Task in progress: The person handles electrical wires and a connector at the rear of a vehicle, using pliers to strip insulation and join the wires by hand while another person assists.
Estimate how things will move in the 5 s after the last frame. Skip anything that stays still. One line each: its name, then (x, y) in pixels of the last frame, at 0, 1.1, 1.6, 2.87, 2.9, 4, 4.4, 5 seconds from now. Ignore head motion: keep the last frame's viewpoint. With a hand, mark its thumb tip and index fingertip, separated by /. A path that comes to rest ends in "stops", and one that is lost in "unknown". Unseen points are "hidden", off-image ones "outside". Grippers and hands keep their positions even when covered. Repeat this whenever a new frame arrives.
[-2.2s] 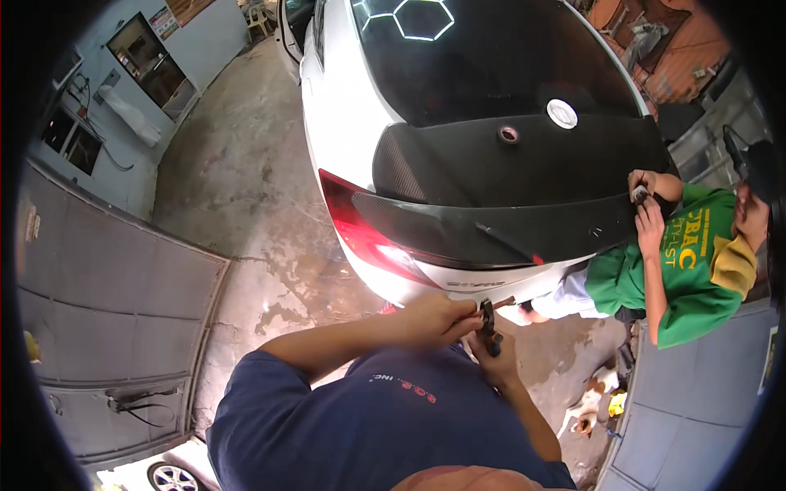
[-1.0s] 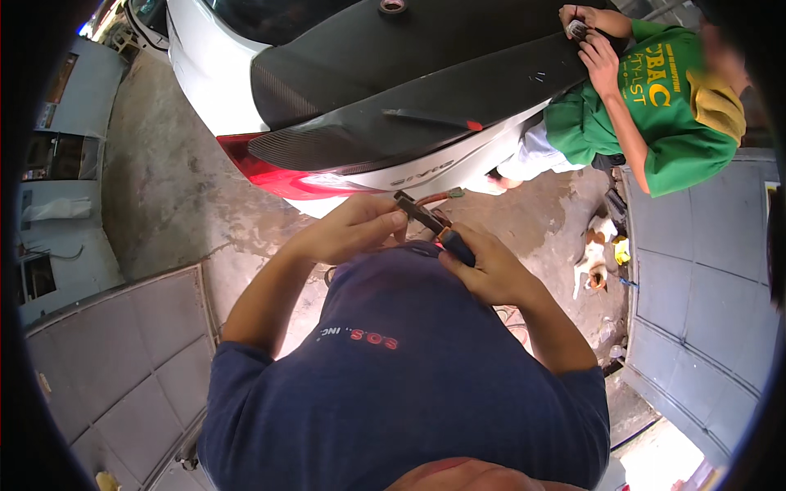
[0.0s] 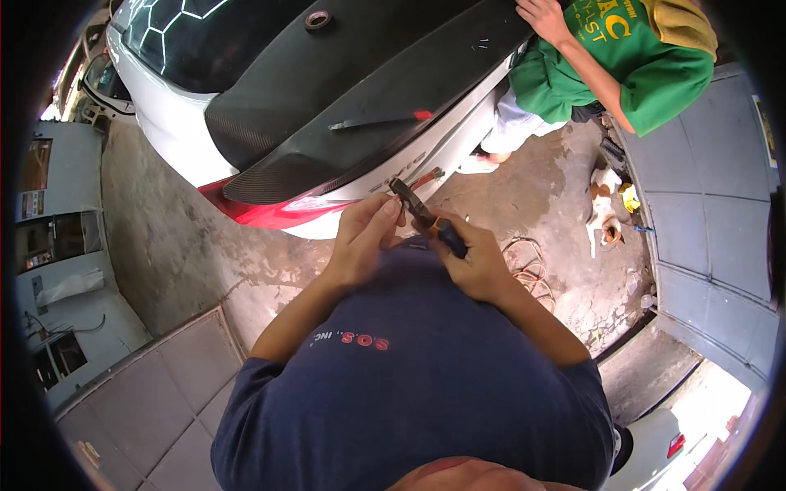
pliers with orange and blue handles: (432, 222) (430, 68) stops
small bundle of colored wires: (408, 190) (330, 192) (371, 205) (406, 247) (406, 247) (407, 209) (402, 207) (399, 218)
left hand: (392, 203)/(402, 223) (316, 213)/(334, 211) (359, 212)/(376, 218) (398, 259)/(396, 255) (398, 260)/(395, 255) (398, 221)/(402, 215) (394, 215)/(401, 206) (402, 199)/(410, 205)
right hand: (435, 254)/(432, 204) (446, 86)/(431, 56) (378, 192)/(378, 194) (413, 247)/(421, 253) (415, 253)/(423, 256) (430, 220)/(419, 204) (404, 209)/(409, 208) (394, 223)/(399, 224)

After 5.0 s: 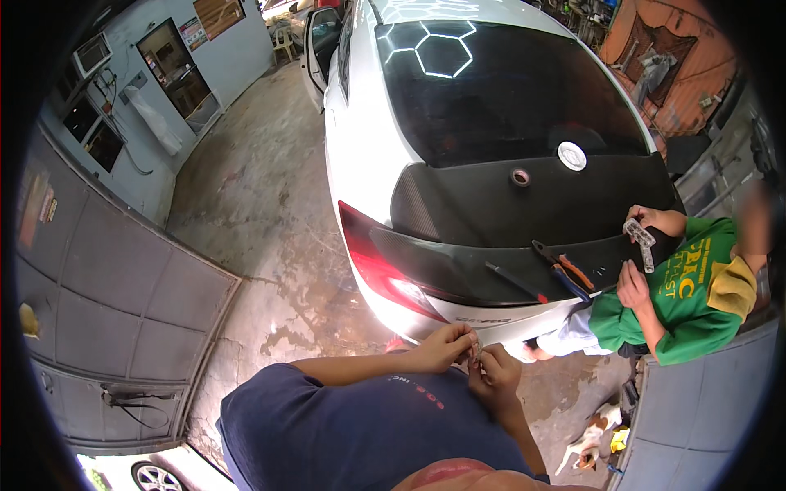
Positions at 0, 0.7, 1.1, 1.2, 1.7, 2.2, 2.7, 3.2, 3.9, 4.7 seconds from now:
small bundle of colored wires: (475, 350) (474, 346) (475, 344) (479, 343) (474, 343) (469, 331) (488, 328) (486, 336) (489, 340) (478, 320)
left hand: (484, 339)/(484, 346) (474, 341)/(475, 350) (462, 349)/(475, 347) (463, 349)/(477, 346) (475, 345)/(472, 344) (462, 314)/(459, 315) (470, 343)/(471, 327) (472, 342)/(477, 321) (478, 347)/(489, 324) (471, 327)/(479, 328)
right hand: (474, 351)/(477, 353) (633, 411)/(620, 414) (599, 435)/(601, 437) (596, 424)/(607, 419) (495, 351)/(495, 342) (485, 341)/(487, 338) (492, 346)/(512, 306) (493, 340)/(497, 324) (487, 346)/(488, 334) (568, 285)/(577, 271)

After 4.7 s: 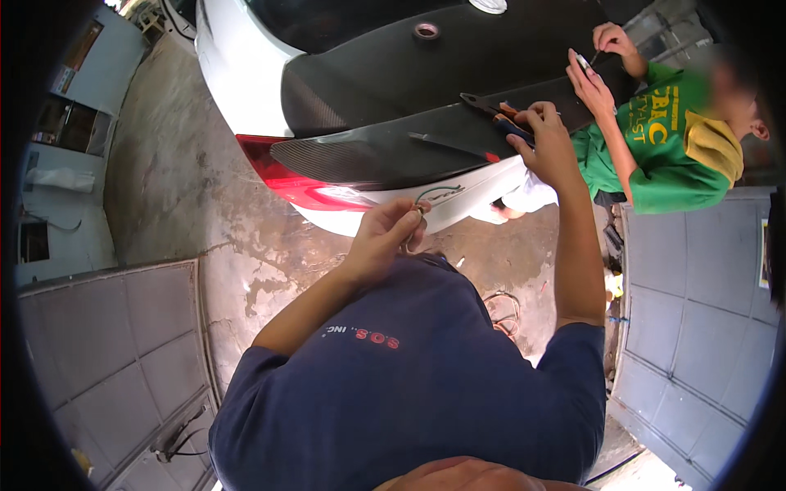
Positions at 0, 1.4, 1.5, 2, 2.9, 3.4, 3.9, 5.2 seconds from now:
pliers with orange and blue handles: (505, 117) (468, 262) (468, 259) (467, 252) (528, 298) (505, 290) (539, 177) (487, 114)
small bundle of colored wires: (421, 205) (450, 244) (450, 244) (451, 235) (445, 256) (435, 247) (424, 238) hidden
left hand: (415, 215)/(426, 213) (443, 250)/(441, 264) (442, 253)/(440, 264) (446, 250)/(444, 257) (441, 252)/(449, 244) (407, 247)/(407, 238) (419, 248)/(417, 239) (419, 238)/(426, 210)
right hand: (517, 139)/(524, 121) (469, 292)/(467, 281) (464, 294)/(469, 274) (462, 266)/(470, 249) (519, 297)/(515, 302) (501, 301)/(505, 299) (539, 199)/(546, 192) (318, 421)/(284, 457)

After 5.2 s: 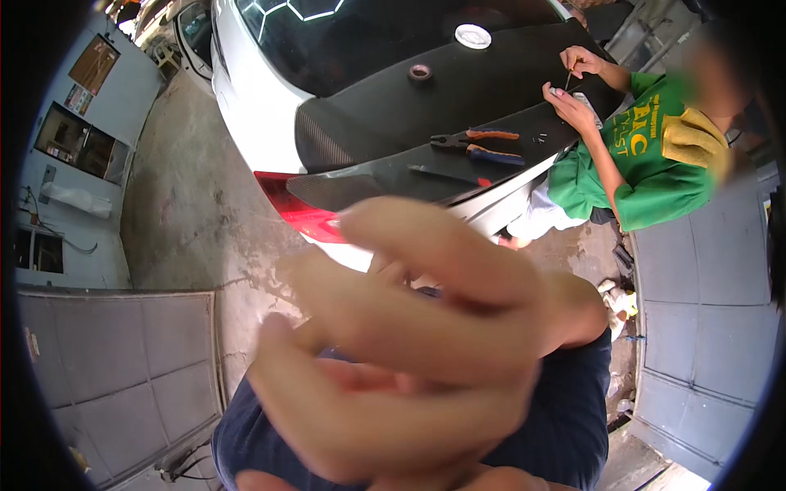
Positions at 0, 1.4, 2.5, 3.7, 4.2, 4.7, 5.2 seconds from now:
small bundle of colored wires: hidden (418, 234) (427, 231) (478, 259) (490, 256) (494, 270) (480, 297)
black and red utility knife: (451, 176) (443, 238) (440, 234) (497, 276) (498, 257) (501, 264) (540, 299)
left hand: (421, 263)/(426, 238) (423, 243)/(422, 232) (422, 231)/(426, 227) (475, 247)/(479, 254) (483, 260)/(492, 257) (486, 274)/(495, 271) (465, 278)/(468, 275)
right hand: (315, 370)/(283, 388) (423, 241)/(428, 234) (444, 240)/(452, 235) (509, 291)/(517, 278) (496, 271)/(506, 256) (503, 274)/(509, 269) (525, 290)/(518, 292)

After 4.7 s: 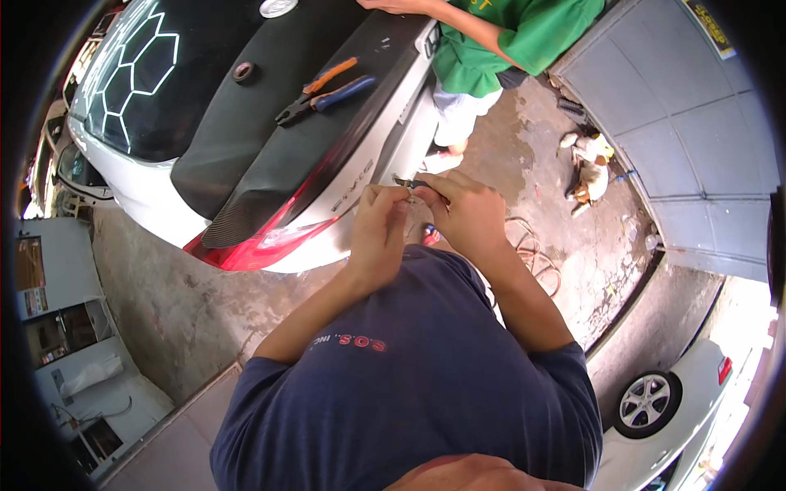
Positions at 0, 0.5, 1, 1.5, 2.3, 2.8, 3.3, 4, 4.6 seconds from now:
small bundle of colored wires: (409, 196) (407, 232) (441, 221) (462, 219) (420, 190) (426, 205) (465, 225) (497, 240) (556, 252)
black and red utility knife: (415, 185) (482, 195) (492, 206) (518, 216) (471, 189) (474, 208) (489, 232) (516, 267) hidden
left hand: (401, 205)/(409, 197) (378, 224)/(381, 219) (433, 226)/(413, 164) (452, 215)/(467, 183) (413, 194)/(401, 166) (422, 215)/(433, 184) (444, 232)/(474, 216) (476, 238)/(478, 253) (559, 235)/(562, 248)
right hand: (422, 194)/(428, 185) (458, 196)/(454, 200) (462, 205)/(464, 215) (482, 211)/(485, 207) (454, 188)/(444, 182) (449, 214)/(446, 210) (471, 235)/(476, 214) (510, 257)/(504, 259) (542, 289)/(535, 283)

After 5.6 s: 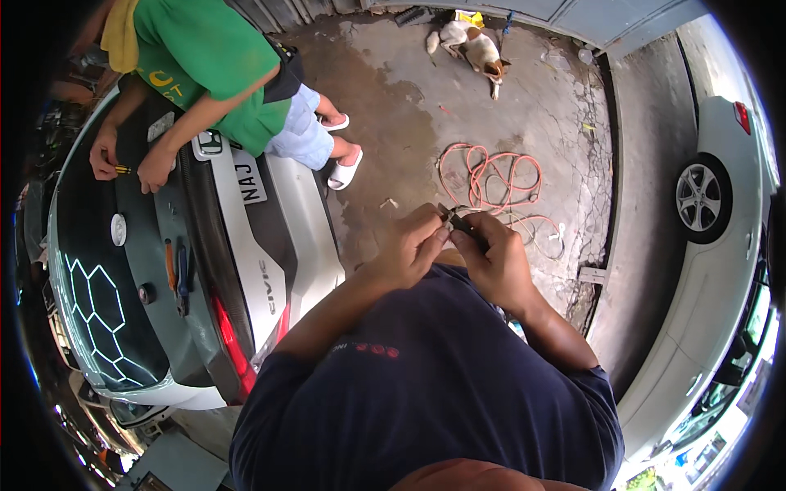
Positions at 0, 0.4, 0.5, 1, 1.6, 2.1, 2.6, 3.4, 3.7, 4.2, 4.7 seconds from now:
small bundle of colored wires: (446, 220) (427, 229) (437, 217) (407, 237) (358, 285) (303, 336) (279, 364) (253, 371) (259, 353) (272, 363) (305, 352)
black and red utility knife: (465, 227) (555, 228) (533, 213) (432, 222) (360, 280) (275, 338) (218, 339) (192, 337) stops
left hand: (442, 229)/(442, 236) (405, 239)/(410, 244) (418, 233)/(426, 244) (393, 235)/(389, 216) (366, 296)/(371, 279) (307, 345)/(318, 344) (289, 373)/(291, 363) (257, 372)/(257, 364) (263, 363)/(266, 355) (277, 372)/(284, 365) (307, 370)/(300, 357)
right hand: (462, 237)/(466, 227) (550, 220)/(543, 224) (505, 211)/(505, 208) (420, 225)/(420, 224) (378, 268)/(377, 261) (302, 337)/(298, 326) (241, 320)/(214, 318) (247, 370)/(249, 363) (257, 350)/(260, 338) (267, 355)/(269, 345) (306, 338)/(303, 323)

